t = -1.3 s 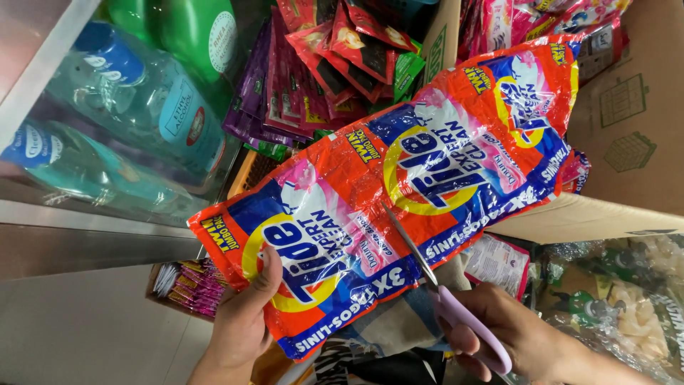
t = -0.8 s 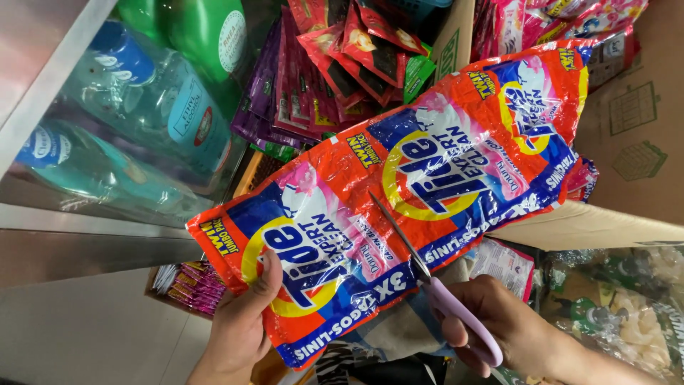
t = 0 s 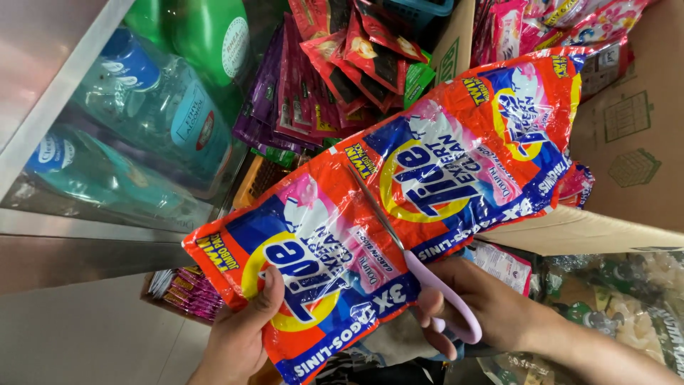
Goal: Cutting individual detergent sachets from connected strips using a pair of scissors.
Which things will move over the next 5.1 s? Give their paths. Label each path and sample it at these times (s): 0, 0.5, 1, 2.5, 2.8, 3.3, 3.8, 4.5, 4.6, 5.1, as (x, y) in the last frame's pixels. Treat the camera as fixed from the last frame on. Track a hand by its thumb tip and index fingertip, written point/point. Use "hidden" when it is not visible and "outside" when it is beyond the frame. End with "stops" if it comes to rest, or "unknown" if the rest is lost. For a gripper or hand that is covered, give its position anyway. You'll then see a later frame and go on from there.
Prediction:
scissors with lilac handles: (410, 259) (389, 230) (449, 237) (485, 300) (476, 298) (470, 303) (466, 307) (456, 289) (456, 289) (445, 275)
strip of orange Tide sachets: (417, 187) (431, 174) (513, 149) (427, 185) (419, 186) stops
single orange Tide sachet: hidden hidden (343, 264) (600, 146) stops
left hand: (269, 273)/(279, 250) (265, 271)/(275, 256) (306, 283)/(307, 267) (299, 259)/(297, 235) (298, 261)/(296, 234) (297, 260)/(295, 236) (296, 261)/(295, 236) (299, 261)/(298, 236) (298, 260)/(299, 237) (305, 265)/(301, 238)
right hand: (423, 303)/(429, 321) (395, 268)/(411, 291) (418, 305)/(429, 280) (522, 358)/(456, 335) (507, 354)/(462, 338) (494, 353)/(465, 341) (495, 368)/(459, 335) (472, 333)/(467, 333) (473, 335)/(476, 336) (464, 316)/(470, 328)

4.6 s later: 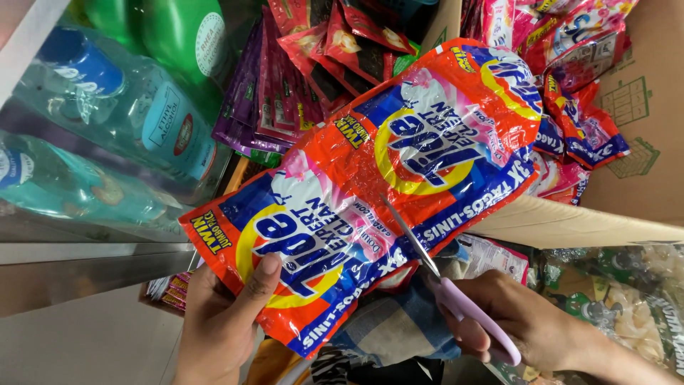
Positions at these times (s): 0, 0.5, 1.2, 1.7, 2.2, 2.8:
scissors with lilac handles: (440, 283) (427, 271) (422, 257) (412, 234) (393, 208) (615, 151)
strip of orange Tide sachets: (393, 180) (395, 181) (408, 166) (418, 152) (432, 134) (468, 56)
single orange Tide sachet: hidden hidden hidden hidden (277, 251) (427, 183)
left hand: (270, 262)/(274, 236) (278, 267)/(277, 238) (281, 276)/(282, 241) (281, 279)/(285, 246) (277, 283)/(271, 246) (337, 258)/(336, 215)
right hand: (457, 330)/(462, 332) (445, 313)/(453, 325) (436, 292)/(451, 317) (431, 270)/(450, 298) (411, 249)/(432, 275) (443, 234)/(449, 173)

